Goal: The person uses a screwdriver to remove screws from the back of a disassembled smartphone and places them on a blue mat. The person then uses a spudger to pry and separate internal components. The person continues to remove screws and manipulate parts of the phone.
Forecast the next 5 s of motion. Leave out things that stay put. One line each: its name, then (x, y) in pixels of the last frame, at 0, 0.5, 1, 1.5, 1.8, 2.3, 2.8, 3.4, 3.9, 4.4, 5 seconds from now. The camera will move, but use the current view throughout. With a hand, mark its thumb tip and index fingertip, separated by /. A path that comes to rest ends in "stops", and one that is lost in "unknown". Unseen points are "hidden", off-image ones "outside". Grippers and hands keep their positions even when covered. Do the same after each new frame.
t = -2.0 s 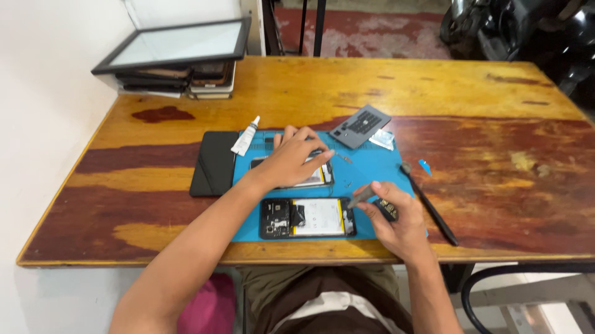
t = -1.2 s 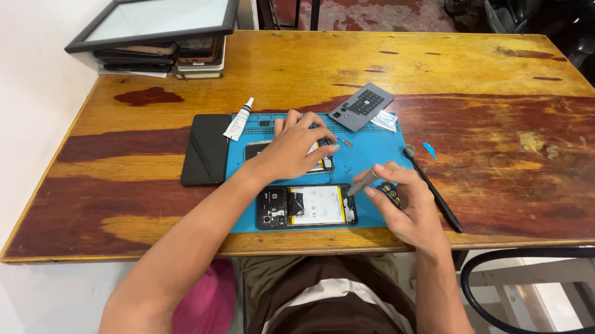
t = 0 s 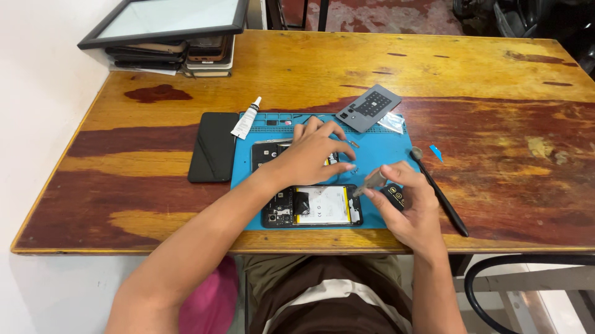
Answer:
silver precision screwdriver: (371, 183) (373, 178) (409, 164) (417, 164) (415, 167) (417, 167) (417, 175) stops
left hand: (350, 173)/(350, 164) (352, 172)/(349, 165) (355, 162)/(350, 158) (361, 150)/(355, 151) (363, 149)/(358, 154) (366, 162)/(366, 167) (366, 153)/(367, 163) stops
right hand: (366, 194)/(383, 169) (366, 188)/(382, 161) (402, 169)/(442, 149) (415, 167)/(458, 153) (412, 170)/(454, 156) (417, 171)/(457, 174) (415, 178)/(457, 192) (416, 178)/(459, 190) (412, 176)/(453, 186) stops

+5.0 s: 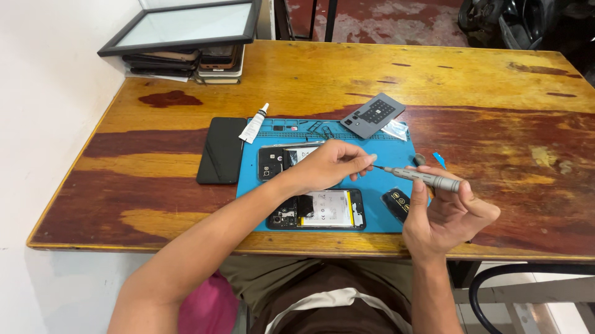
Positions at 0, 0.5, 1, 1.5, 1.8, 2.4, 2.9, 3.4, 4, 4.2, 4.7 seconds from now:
silver precision screwdriver: (419, 177) (364, 172) (312, 187) (312, 185) (309, 187) (297, 196) (302, 196) (305, 193) (326, 191) (414, 175) (421, 170)
left hand: (372, 161)/(371, 173) (330, 108)/(359, 134) (313, 97)/(322, 129) (317, 100)/(324, 134) (318, 102)/(326, 134) (350, 162)/(347, 156) (352, 172)/(355, 167) (356, 177)/(355, 170) (351, 146)/(350, 145) (357, 137)/(357, 151) (365, 144)/(362, 163)
right hand: (416, 180)/(458, 188) (359, 180)/(395, 166) (309, 192)/(319, 170) (309, 194)/(317, 171) (308, 195)/(314, 173) (295, 207)/(292, 182) (297, 211)/(305, 182) (304, 212)/(313, 182) (324, 200)/(348, 187) (405, 177)/(455, 186) (413, 171)/(457, 183)

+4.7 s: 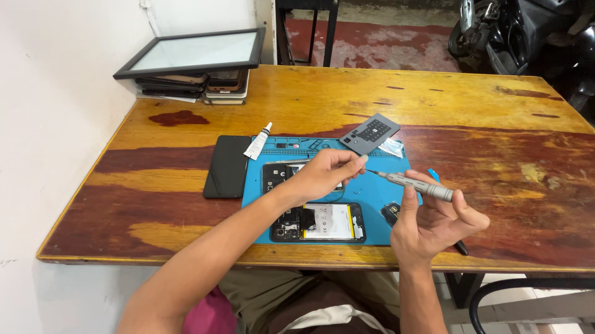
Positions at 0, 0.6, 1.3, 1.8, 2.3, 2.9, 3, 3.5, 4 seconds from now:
silver precision screwdriver: (416, 185) (404, 181) (305, 186) (302, 187) (298, 187) (300, 189) (300, 191) (301, 194) (300, 196)
left hand: (363, 161)/(361, 179) (363, 167)/(359, 181) (316, 125)/(310, 134) (324, 133)/(318, 138) (328, 139)/(322, 143) (335, 159)/(332, 151) (340, 172)/(339, 161) (352, 193)/(360, 186) (356, 194)/(354, 188)
right hand: (409, 185)/(449, 196) (397, 185)/(434, 185) (303, 195)/(310, 174) (301, 198)/(306, 177) (296, 206)/(303, 180) (298, 200)/(303, 180) (297, 201)/(302, 181) (297, 205)/(303, 187) (297, 205)/(303, 188)

